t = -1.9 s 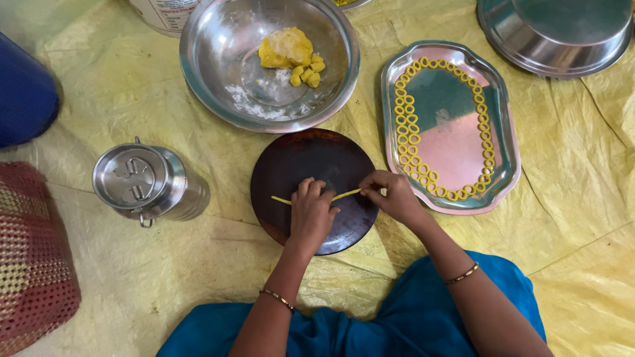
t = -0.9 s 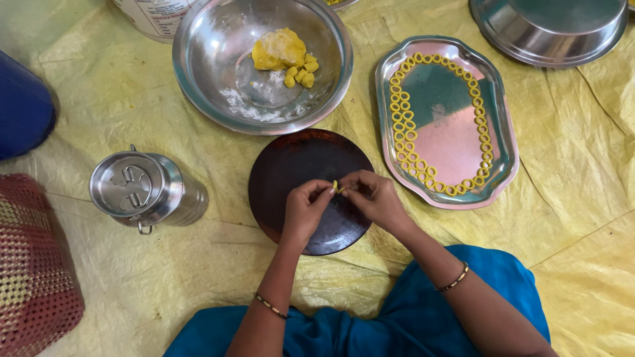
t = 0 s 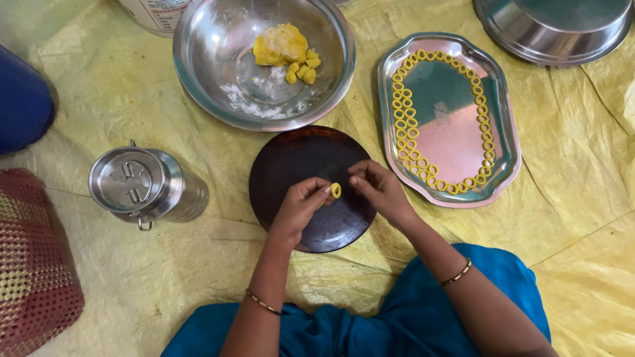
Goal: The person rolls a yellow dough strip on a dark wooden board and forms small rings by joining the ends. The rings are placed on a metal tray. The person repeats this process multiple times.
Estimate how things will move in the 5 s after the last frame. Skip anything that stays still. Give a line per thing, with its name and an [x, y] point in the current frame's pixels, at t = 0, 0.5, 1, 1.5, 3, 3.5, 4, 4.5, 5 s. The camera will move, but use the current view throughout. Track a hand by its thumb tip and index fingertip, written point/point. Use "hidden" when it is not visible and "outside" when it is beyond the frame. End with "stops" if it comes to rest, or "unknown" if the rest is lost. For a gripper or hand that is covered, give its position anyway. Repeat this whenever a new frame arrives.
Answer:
yellow dough ring: [335, 190] [340, 200] [347, 186] [343, 195] [340, 186] [336, 190] [336, 187] [330, 179] [332, 180]
left hand: [330, 187]/[336, 191] [335, 195]/[337, 198] [329, 194]/[321, 183] [342, 195]/[338, 187] [335, 190]/[342, 187] [328, 183]/[336, 187] [331, 186]/[337, 182] [332, 190]/[333, 178] [330, 184]/[333, 178]
right hand: [350, 182]/[349, 172] [341, 201]/[338, 195] [349, 187]/[346, 173] [350, 184]/[342, 173] [360, 175]/[357, 160] [356, 179]/[352, 167] [353, 182]/[349, 171] [351, 183]/[347, 172] [350, 184]/[344, 174]

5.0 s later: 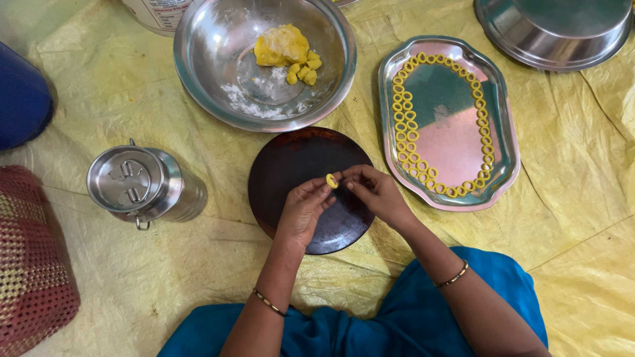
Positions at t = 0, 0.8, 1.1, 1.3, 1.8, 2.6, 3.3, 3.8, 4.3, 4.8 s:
yellow dough ring: [331, 181] [335, 185] [335, 186] [336, 184] [332, 181] [336, 181] [337, 188] [338, 188] [360, 175] [447, 173]
right hand: [349, 186]/[343, 175] [351, 183]/[347, 172] [352, 183]/[347, 172] [352, 183]/[348, 172] [346, 187]/[344, 172] [341, 189]/[341, 181] [342, 187]/[336, 184] [345, 185]/[339, 182] [366, 172]/[361, 167] [444, 168]/[451, 160]

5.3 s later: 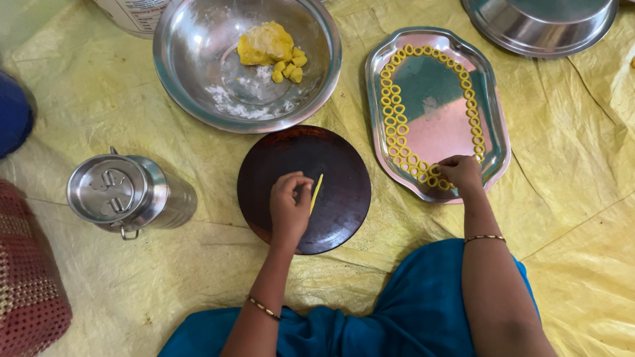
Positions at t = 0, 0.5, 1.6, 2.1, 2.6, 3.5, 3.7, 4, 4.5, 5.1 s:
yellow dough strip: [316, 196] [316, 196] [323, 202] [313, 196] [307, 209] [293, 227] [289, 209] [288, 204] [298, 212] [322, 219]
left hand: [308, 185]/[311, 183] [278, 175]/[279, 169] [323, 204]/[325, 187] [320, 199]/[323, 182] [308, 168]/[284, 144] [346, 224]/[330, 186] [343, 183]/[322, 146] [348, 178]/[329, 139] [359, 194]/[342, 153] [333, 217]/[318, 176]
right hand: [432, 164]/[435, 160] [440, 156]/[449, 146] [342, 188]/[338, 181] [336, 181]/[332, 173] [365, 218]/[365, 206] [365, 181]/[367, 178] [366, 182]/[369, 179] [371, 179]/[371, 176] [367, 180]/[369, 178] [364, 182]/[368, 179]

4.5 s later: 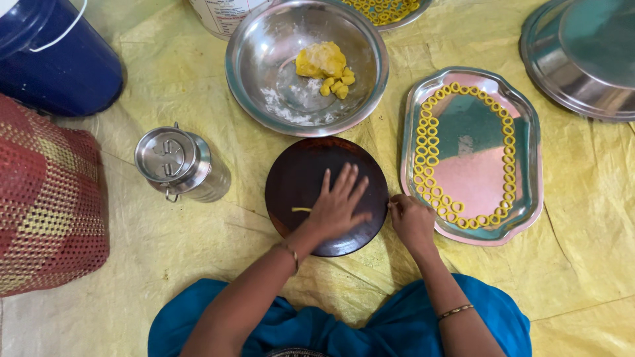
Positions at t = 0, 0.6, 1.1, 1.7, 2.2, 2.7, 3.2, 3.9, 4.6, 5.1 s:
yellow dough strip: [311, 210] [331, 221] [341, 214] [320, 225] [326, 198] [322, 232] [315, 201] [335, 204] [333, 226] [348, 210]
left hand: [378, 215]/[371, 172] [348, 231]/[343, 189] [353, 208]/[342, 166] [350, 256]/[353, 211] [372, 183]/[363, 145] [375, 267]/[369, 218] [385, 190]/[373, 149] [392, 185]/[378, 146] [373, 251]/[370, 207] [371, 196]/[364, 156]
right hand: [390, 204]/[392, 202] [387, 205]/[391, 203] [386, 208]/[392, 204] [385, 208]/[391, 203] [386, 209]/[391, 205] [393, 201]/[396, 200] [401, 199]/[405, 200] [403, 199]/[407, 202] [399, 198]/[402, 199] [400, 199]/[402, 199]

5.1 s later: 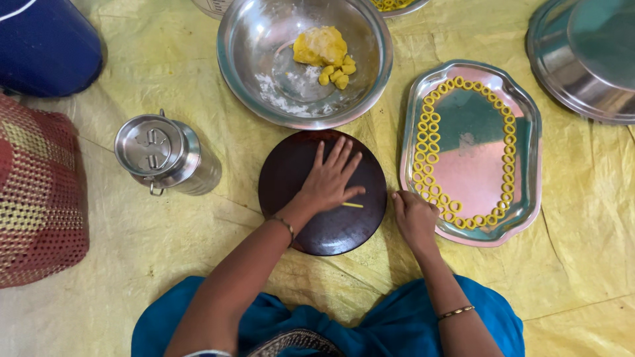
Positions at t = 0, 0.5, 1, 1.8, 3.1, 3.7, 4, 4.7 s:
yellow dough strip: [342, 204] [326, 218] [300, 205] [320, 195] [327, 219] [329, 208] [326, 223] [329, 217]
left hand: [367, 191]/[360, 150] [360, 235]/[360, 191] [366, 217]/[363, 175] [387, 195]/[378, 154] [383, 256]/[386, 212] [368, 220]/[369, 178] [358, 258]/[367, 215] [356, 231]/[358, 189]
right hand: [396, 195]/[397, 195] [393, 194]/[396, 194] [394, 195]/[396, 196] [410, 190]/[412, 191] [403, 190]/[406, 193] [396, 192]/[399, 193] stops

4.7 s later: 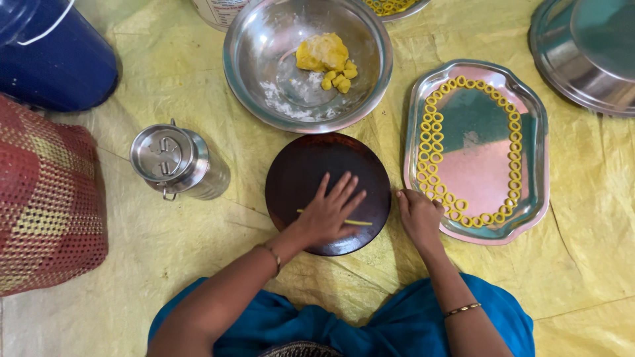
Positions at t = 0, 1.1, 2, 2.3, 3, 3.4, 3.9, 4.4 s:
yellow dough strip: [336, 219] [324, 221] [331, 220] [329, 190] [336, 195] [340, 209] [342, 196] [337, 224]
left hand: [363, 232]/[364, 190] [375, 262]/[384, 219] [390, 252]/[389, 209] [398, 180]/[388, 139] [399, 178]/[385, 138] [366, 236]/[353, 192] [359, 181]/[336, 139] [346, 247]/[333, 202]
right hand: [399, 193]/[402, 193] [401, 192]/[404, 193] [400, 188]/[402, 189] [405, 185]/[407, 186] [404, 182]/[404, 183] [396, 181]/[398, 182] stops

